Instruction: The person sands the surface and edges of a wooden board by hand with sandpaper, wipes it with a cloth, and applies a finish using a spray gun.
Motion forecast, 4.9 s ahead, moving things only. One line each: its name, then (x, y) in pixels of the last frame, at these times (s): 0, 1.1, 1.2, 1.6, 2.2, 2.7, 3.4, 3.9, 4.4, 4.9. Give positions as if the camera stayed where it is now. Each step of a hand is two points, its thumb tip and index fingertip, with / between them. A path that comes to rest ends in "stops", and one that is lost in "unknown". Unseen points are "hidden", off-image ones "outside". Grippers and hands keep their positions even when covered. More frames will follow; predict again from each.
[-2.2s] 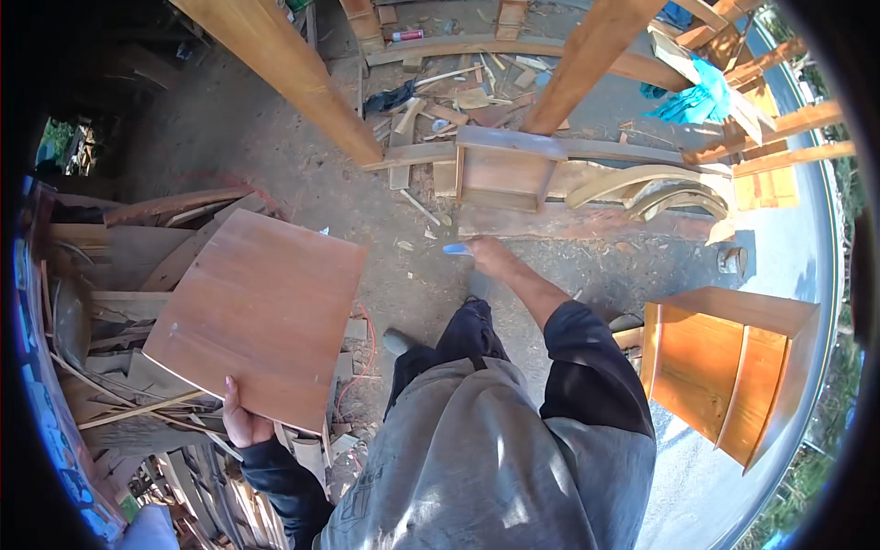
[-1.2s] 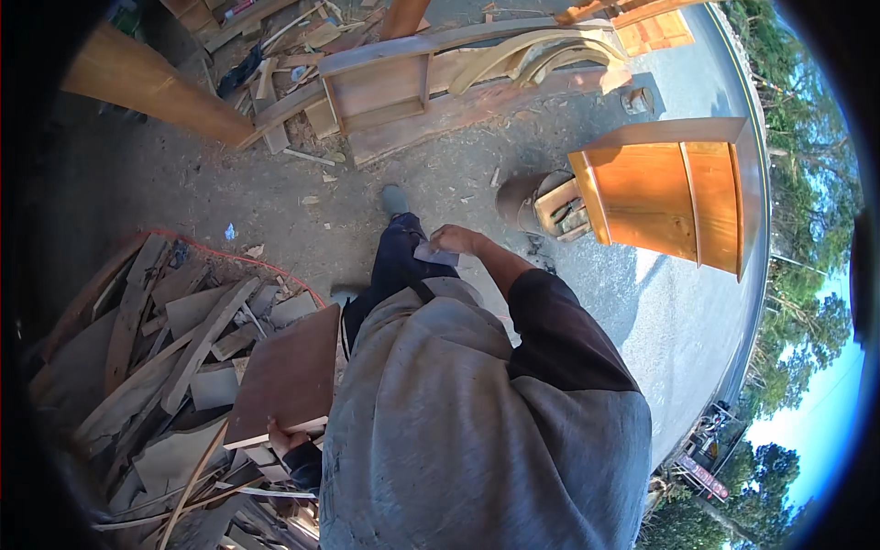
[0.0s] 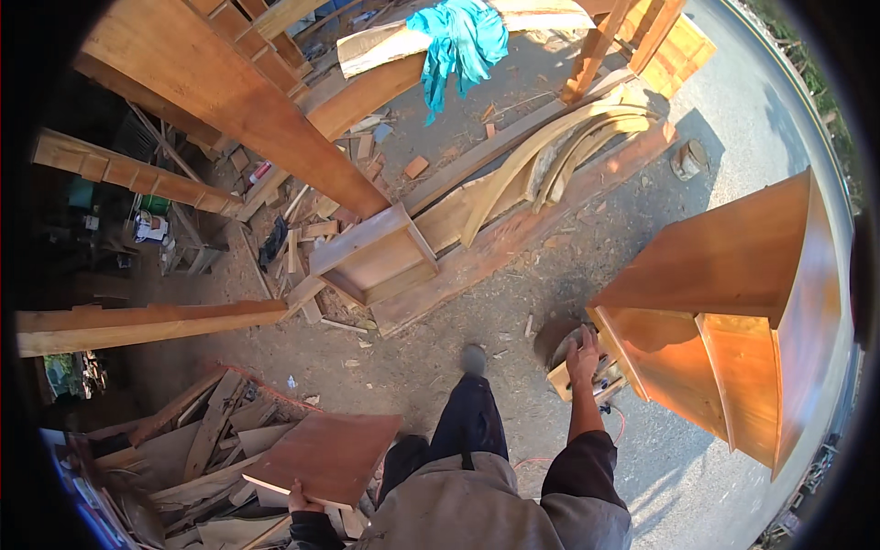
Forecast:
wooden board: (327, 458) (316, 436) (314, 422) (323, 433) (320, 413) (302, 423) (404, 504) outside outside outside
piece of sandpaper: (577, 337) hidden hidden hidden hidden (603, 385) (603, 385) hidden hidden hidden
turquoise cloth: (461, 41) (424, 9) (450, 38) (482, 12) (412, 263) (388, 411) (431, 528) outside outside outside
left hand: (293, 480)/(299, 471) (299, 458)/(308, 450) (292, 451)/(299, 441) (297, 470)/(306, 460) (286, 433)/(298, 424) (256, 435)/(266, 421) (372, 512)/(373, 487) outside outside outside
right hand: (572, 337)/(586, 322) outside (429, 20)/(435, 8) outside (422, 239)/(413, 226) (353, 409)/(362, 398) (434, 539)/(434, 526) outside outside outside

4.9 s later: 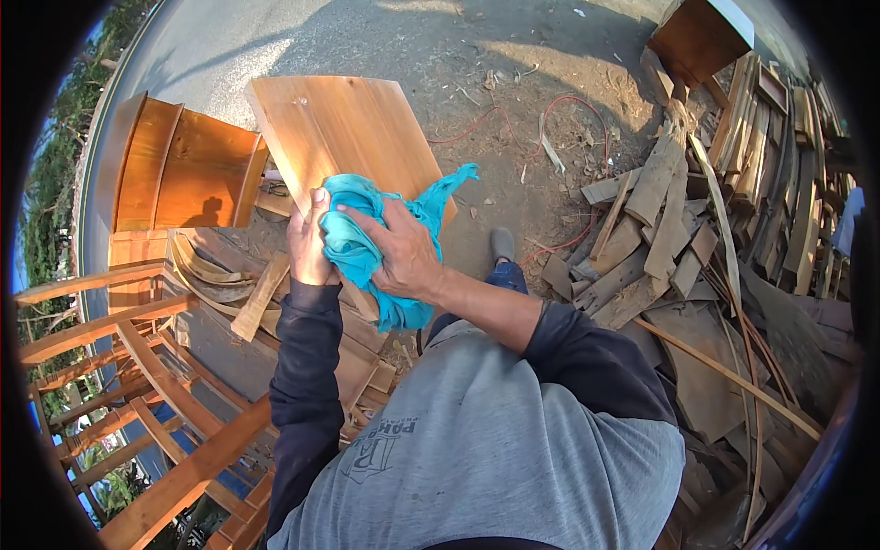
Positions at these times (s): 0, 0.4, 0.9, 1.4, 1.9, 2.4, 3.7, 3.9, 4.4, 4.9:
wooden board: (352, 165) (381, 179) (404, 147) (466, 216) (549, 224) (570, 209) (530, 178) (520, 177) (513, 151) (434, 73)
turquoise cloth: (378, 241) (506, 207) (511, 204) (562, 344) (622, 242) (567, 361) (581, 337) (632, 353) stops
left hand: (316, 190)/(330, 181) (305, 214)/(309, 201) (364, 173)/(373, 160) (375, 196)/(398, 187) (459, 174)/(469, 171) (530, 143)/(535, 149) (500, 137)/(502, 137) (489, 140)/(490, 140) (456, 122)/(456, 124) (406, 68)/(413, 78)
right hand: (359, 239)/(354, 194) (491, 200)/(495, 193) (508, 226)/(527, 203) (575, 339)/(583, 333) (672, 262)/(666, 257) (600, 345)/(595, 346) (621, 341)/(639, 336) (651, 347)/(667, 343) (551, 214)/(555, 190) (487, 102)/(484, 95)

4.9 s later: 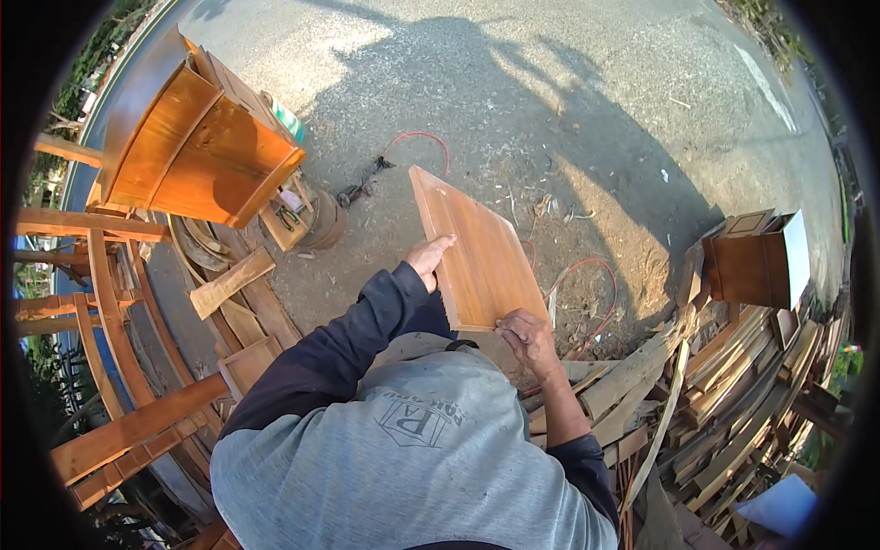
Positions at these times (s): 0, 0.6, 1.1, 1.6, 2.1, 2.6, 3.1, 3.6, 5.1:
wooden board: (477, 261) (403, 28) outside (361, 55) (334, 43) (259, 36) (218, 71) (237, 85) (213, 105)
left hand: (454, 235)/(456, 238) (383, 51)/(383, 57) (348, 20)/(342, 27) (365, 70)/(356, 83) (346, 48)/(335, 64) (276, 33)/(270, 46) (228, 57)/(232, 65) (220, 61)/(228, 69) (236, 113)/(244, 116)
right hand: (505, 333)/(506, 327) (572, 246)/(570, 242) (571, 32)/(570, 30) outside/(483, 2) outside (255, 28)/(253, 32) (227, 87)/(227, 90) (217, 115)/(215, 117) (216, 92)/(225, 95)

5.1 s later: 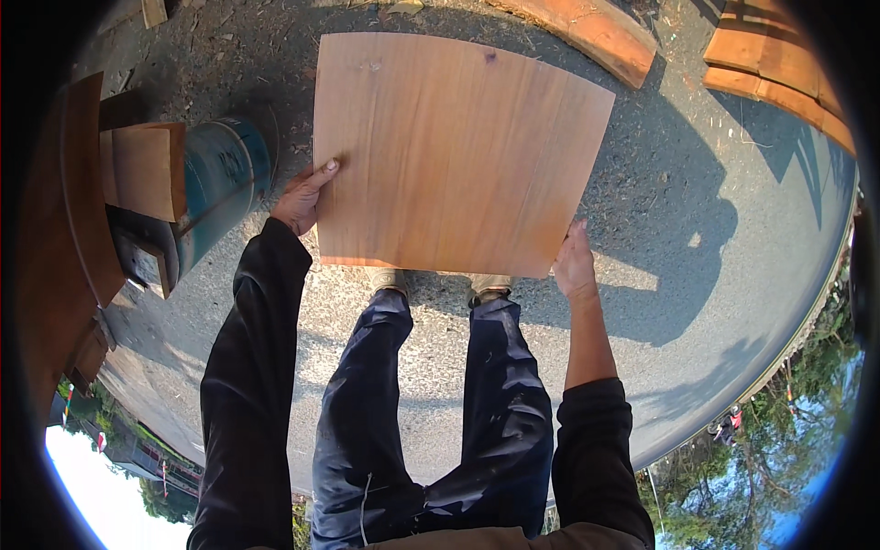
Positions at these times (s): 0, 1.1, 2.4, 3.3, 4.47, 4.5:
spray gun with metal cup: hidden hidden (124, 206) (112, 477) (498, 396) (502, 389)
red air hose: (95, 398) (95, 398) (95, 398) (115, 413) (371, 399) (374, 396)
left hand: (338, 165)/(343, 161) (318, 415)/(310, 385) (142, 356)/(147, 348) (190, 427)/(192, 404) (335, 424)/(334, 397) (338, 421)/(339, 393)
right hand: (582, 217)/(554, 208) (427, 467)/(436, 444) (142, 196)/(150, 187) (147, 454)/(140, 444) (498, 360)/(511, 354) (502, 353)/(515, 346)

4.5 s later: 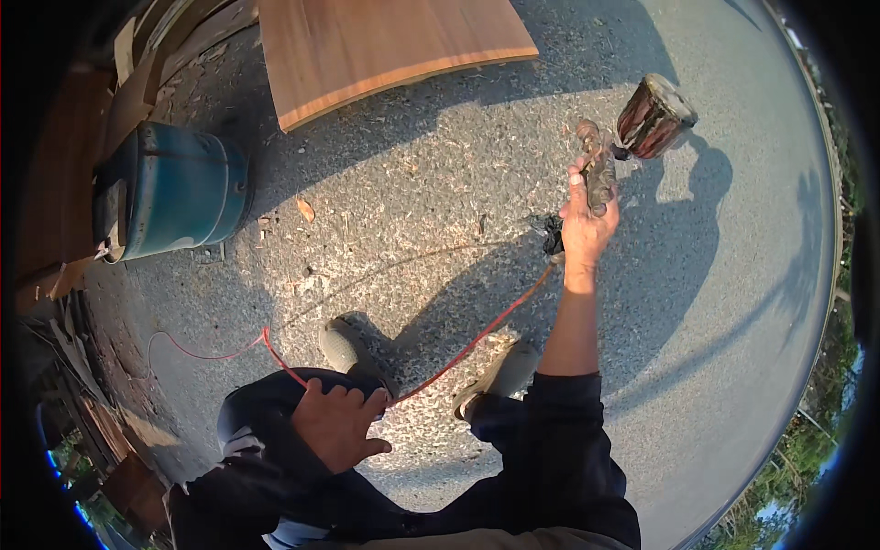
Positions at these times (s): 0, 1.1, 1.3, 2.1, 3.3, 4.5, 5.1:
spray gun with metal cup: (606, 161) (391, 149) (416, 147) (595, 123) (467, 120) (451, 124) (443, 127)
red air hose: (433, 377) (439, 299) (442, 295) (445, 280) (451, 300) (480, 310) (478, 323)
left hand: (384, 451)/(372, 396) (409, 387)/(388, 346) (409, 385)/(389, 347) (411, 374)/(391, 336) (414, 370)/(389, 341) (430, 366)/(406, 340) (428, 348)/(402, 319)
right hand: (580, 176)/(589, 163) (383, 201)/(388, 162) (402, 192)/(410, 155) (557, 141)/(568, 128) (448, 163)/(453, 134) (443, 168)/(442, 149) (427, 187)/(420, 152)

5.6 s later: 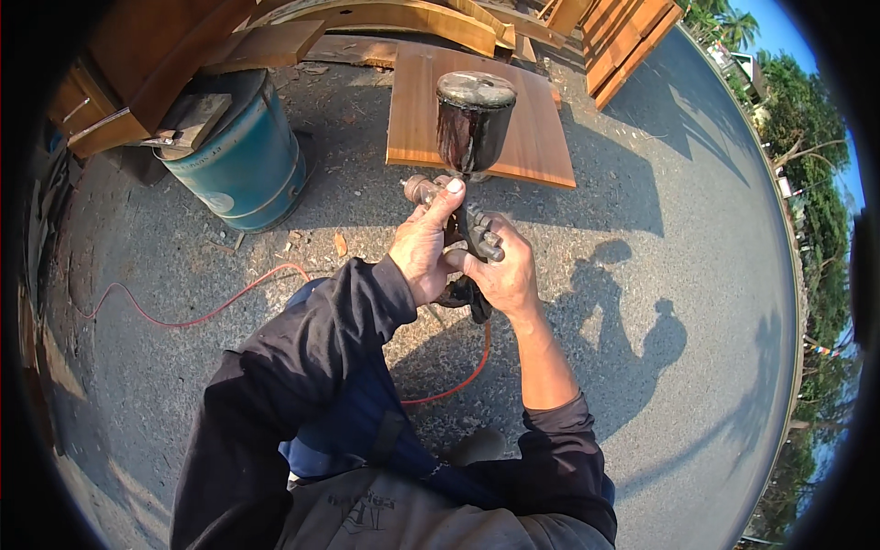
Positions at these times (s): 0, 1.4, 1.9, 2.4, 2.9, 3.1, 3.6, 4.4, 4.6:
spray gun with metal cup: (463, 199) (503, 209) (532, 220) (619, 242) (525, 219) (479, 209) (570, 204) (636, 190) (616, 157)
red air hose: (454, 389) (441, 380) (478, 403) (499, 385) (229, 271) (215, 282) (477, 369) (445, 322) (468, 338)
left hand: (454, 183)/(465, 196) (508, 206)/(497, 209) (532, 216)/(530, 219) (471, 399)/(483, 360) (458, 415)/(464, 377) (455, 421)/(457, 385) (425, 412)/(437, 379) (374, 311)/(368, 279) (392, 279)/(373, 247)
right hand: (460, 243)/(471, 218) (522, 261)/(537, 259) (513, 272)/(519, 244) (593, 255)/(598, 252) (502, 247)/(505, 243) (458, 246)/(461, 239) (547, 228)/(555, 228) (648, 215)/(643, 205) (630, 180)/(629, 171)

